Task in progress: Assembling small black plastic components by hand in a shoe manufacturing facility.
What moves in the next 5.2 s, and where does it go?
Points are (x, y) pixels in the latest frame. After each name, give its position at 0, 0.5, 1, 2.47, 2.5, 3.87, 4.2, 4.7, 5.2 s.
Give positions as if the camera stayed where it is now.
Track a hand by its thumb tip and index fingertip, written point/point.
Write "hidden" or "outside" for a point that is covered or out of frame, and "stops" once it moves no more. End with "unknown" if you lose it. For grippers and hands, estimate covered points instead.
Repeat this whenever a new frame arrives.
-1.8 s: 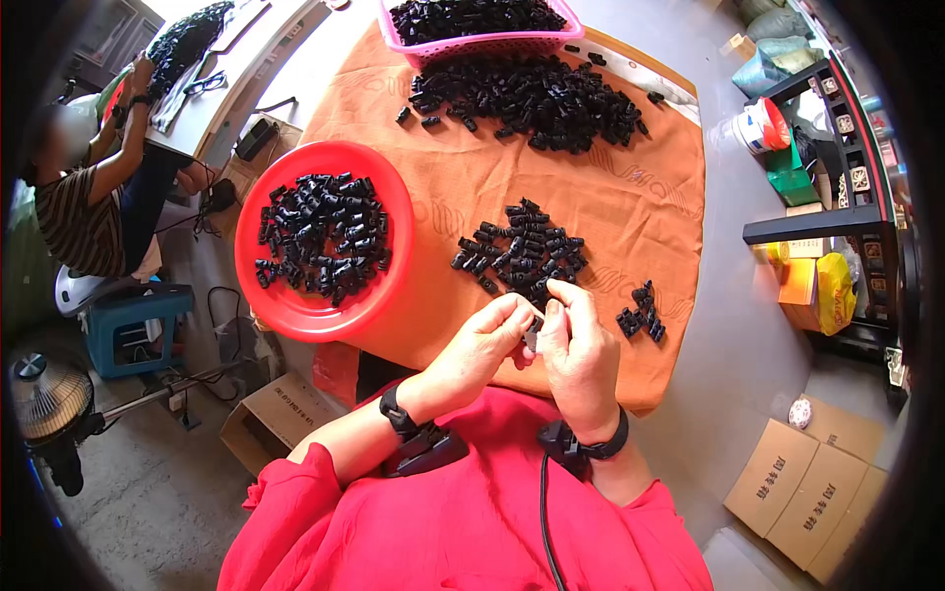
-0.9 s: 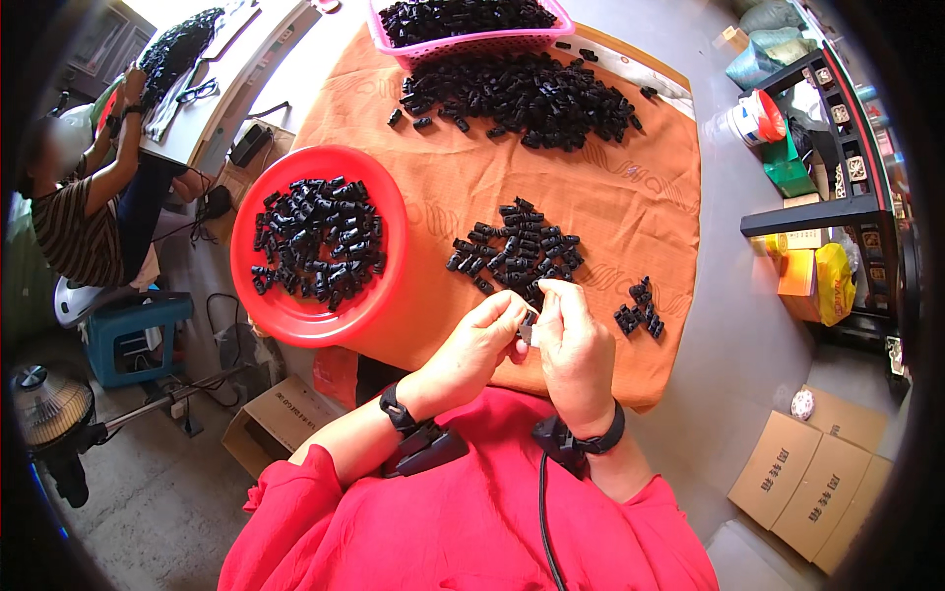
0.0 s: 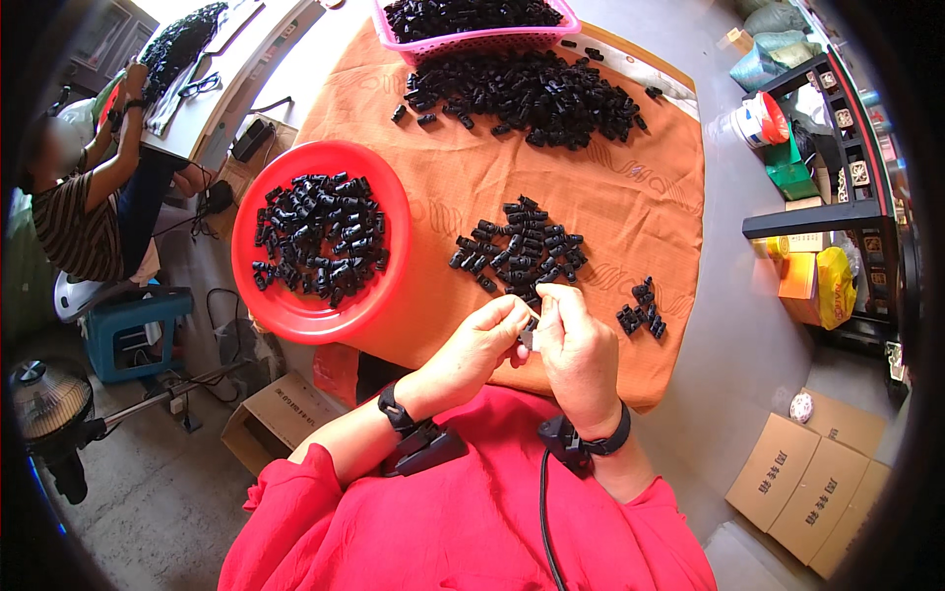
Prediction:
small metal blade: (529, 338) (528, 338) (531, 332) (539, 388) (540, 391) (531, 415) (533, 422) stops
small black plastic component: (530, 324) (529, 323) (523, 332) (533, 340) (534, 344) (526, 383) (525, 384) (524, 389) (523, 380)
left hand: (524, 305)/(533, 326) (524, 304)/(534, 327) (521, 306)/(531, 327) (522, 329)/(527, 346) (522, 331)/(528, 348) (514, 376)/(519, 388) stops
right hand: (548, 310)/(546, 291) (547, 311)/(545, 293) (556, 306)/(555, 287) (535, 350)/(540, 319) (535, 352)/(539, 322) (536, 380)/(533, 366) (537, 386)/(534, 369) (541, 390)/(534, 378) (529, 394)/(531, 362)

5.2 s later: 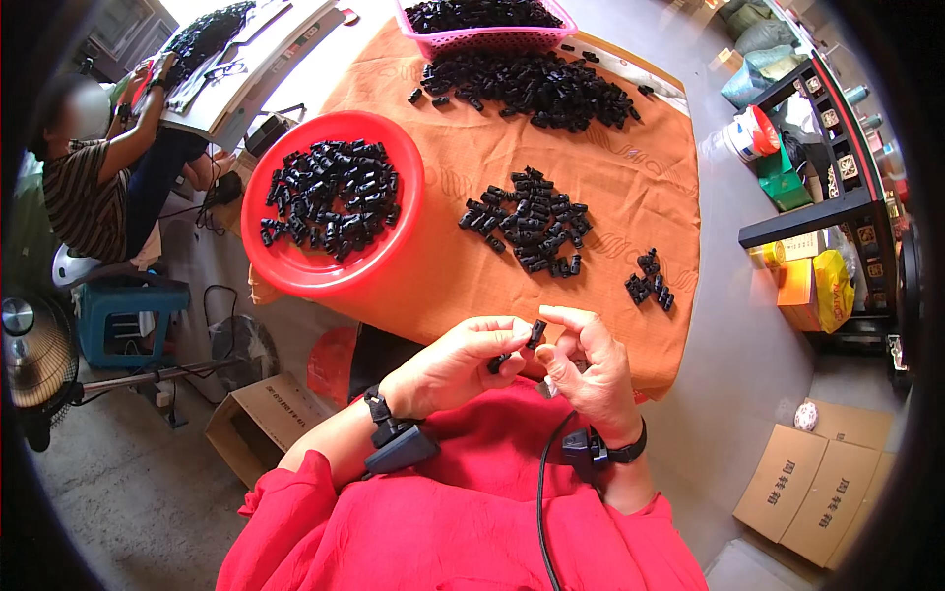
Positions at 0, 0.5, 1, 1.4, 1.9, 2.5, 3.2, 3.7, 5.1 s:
small metal blade: (548, 389) (541, 392) (542, 381) (540, 366) (527, 345) (526, 345) (553, 329) (527, 352) (550, 339)
right hand: (543, 350)/(544, 315) (537, 355)/(538, 330) (541, 339)/(530, 327) (543, 326)/(536, 316) (545, 315)/(546, 294) (545, 319)/(543, 292) (567, 311)/(573, 282) (548, 320)/(546, 298) (569, 312)/(567, 287)

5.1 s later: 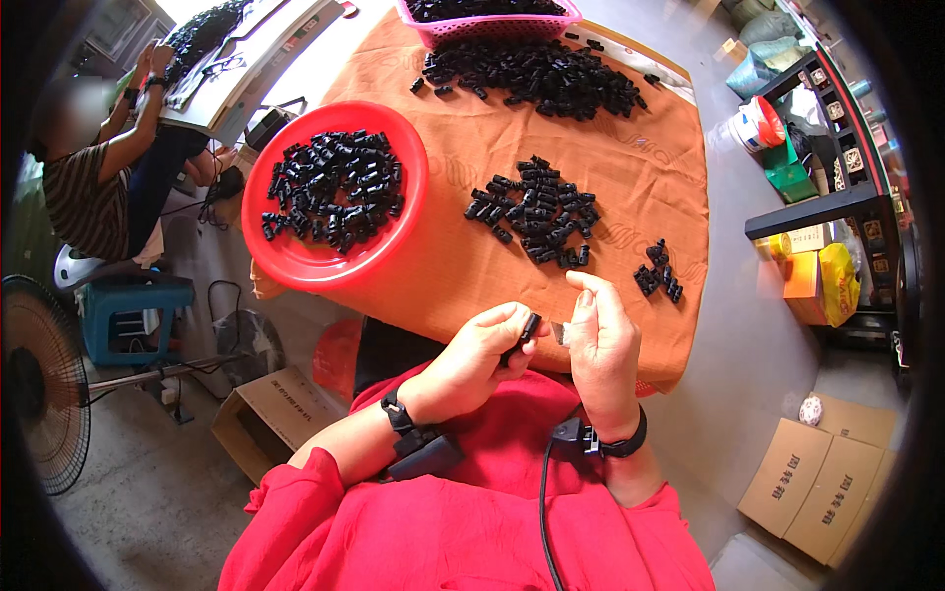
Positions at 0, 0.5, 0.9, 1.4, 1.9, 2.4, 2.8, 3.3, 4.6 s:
small metal blade: (560, 332) (539, 361) (558, 344) (562, 338) (564, 338) (565, 336) (569, 333) (596, 323) (562, 369)
left hand: (531, 313)/(535, 335) (529, 309)/(535, 325) (429, 218)/(426, 222) (389, 178)/(389, 161) (508, 225)/(504, 193) (532, 245)/(538, 212) (527, 260)/(545, 242) (511, 260)/(514, 246) (526, 321)/(542, 332)
right hand: (579, 304)/(576, 279) (540, 319)/(541, 316) (558, 306)/(555, 304) (567, 303)/(563, 302) (571, 303)/(568, 302) (572, 297)/(566, 299) (579, 296)/(571, 298) (603, 286)/(595, 288) (555, 331)/(555, 320)

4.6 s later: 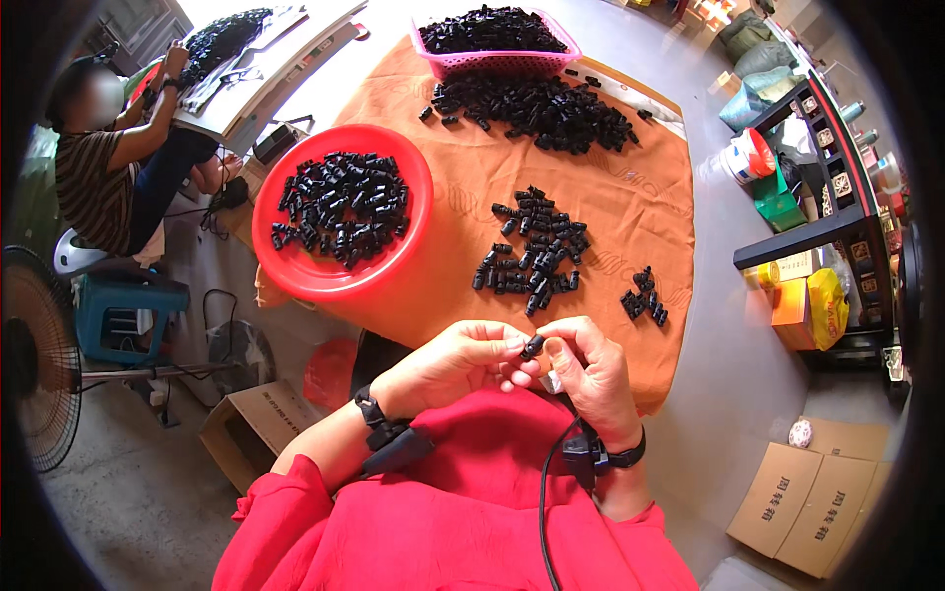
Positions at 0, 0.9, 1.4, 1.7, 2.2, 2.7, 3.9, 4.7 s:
small metal blade: (551, 383) (549, 389) (539, 403) (541, 395) (534, 384) (535, 363) (515, 344) (517, 345)
small black plastic component: (532, 347) (535, 351) (528, 354) (533, 351) (525, 350) (524, 345) (514, 329) (518, 330)
left hand: (517, 337)/(532, 348) (523, 347)/(537, 346) (522, 346)/(533, 355) (524, 346)/(527, 356) (520, 334)/(539, 347) (516, 328)/(535, 346) (501, 317)/(511, 333) (506, 318)/(516, 335)
right hand: (544, 347)/(544, 337) (543, 353)/(541, 334) (531, 370)/(533, 339) (534, 360)/(535, 344) (538, 342)/(535, 341) (547, 330)/(545, 317) (530, 313)/(529, 300) (532, 314)/(531, 301)

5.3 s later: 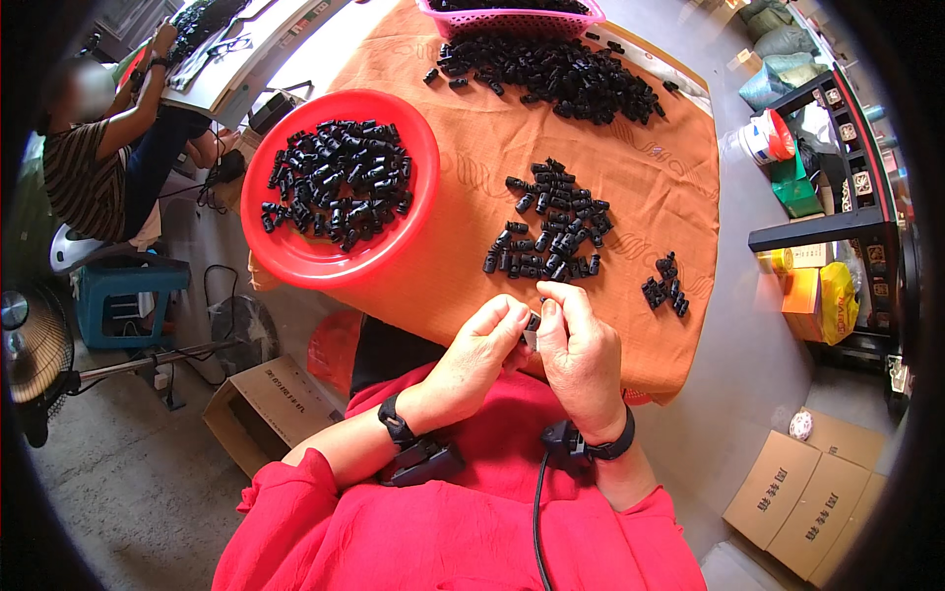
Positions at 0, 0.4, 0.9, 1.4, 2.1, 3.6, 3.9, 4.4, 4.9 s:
small metal blade: (532, 338) (529, 339) (552, 343) (536, 343) stops
right hand: (550, 305)/(547, 290) (546, 308)/(546, 290) (571, 309)/(567, 290) (556, 311)/(554, 292) (554, 313)/(551, 294) (558, 316)/(561, 309) (558, 316)/(560, 307) unknown

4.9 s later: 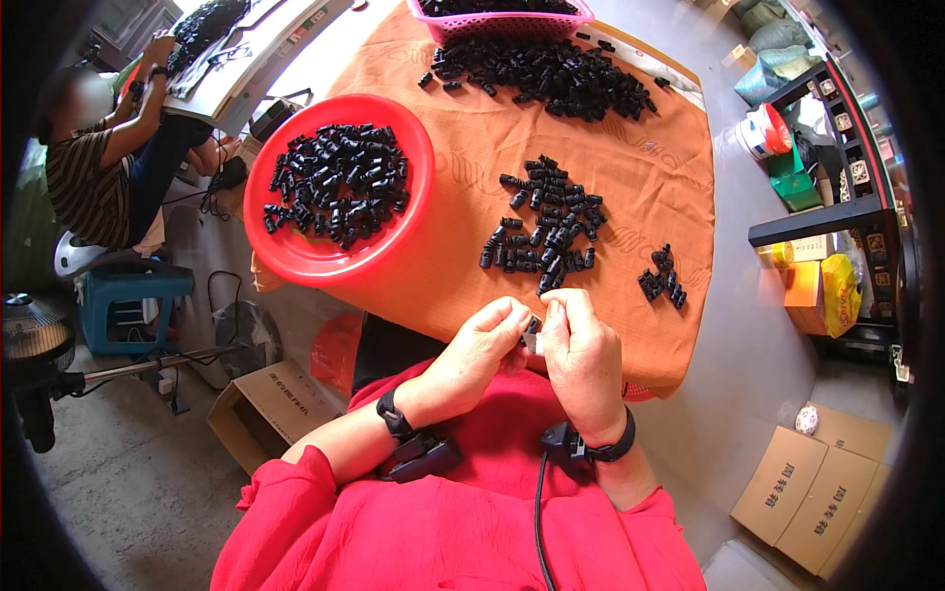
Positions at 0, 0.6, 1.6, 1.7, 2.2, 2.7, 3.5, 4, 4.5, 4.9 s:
small metal blade: (533, 343) (558, 327) (535, 361) (535, 362) (535, 345) (533, 342) (532, 342) (534, 340) (534, 339) (532, 358)
right hand: (552, 309)/(551, 303) (576, 296)/(573, 287) (538, 320)/(542, 324) (538, 321)/(542, 323) (554, 306)/(557, 308) (555, 306)/(557, 306) (554, 306)/(557, 307) (554, 306)/(557, 306) (556, 304)/(559, 304) (531, 323)/(535, 316)

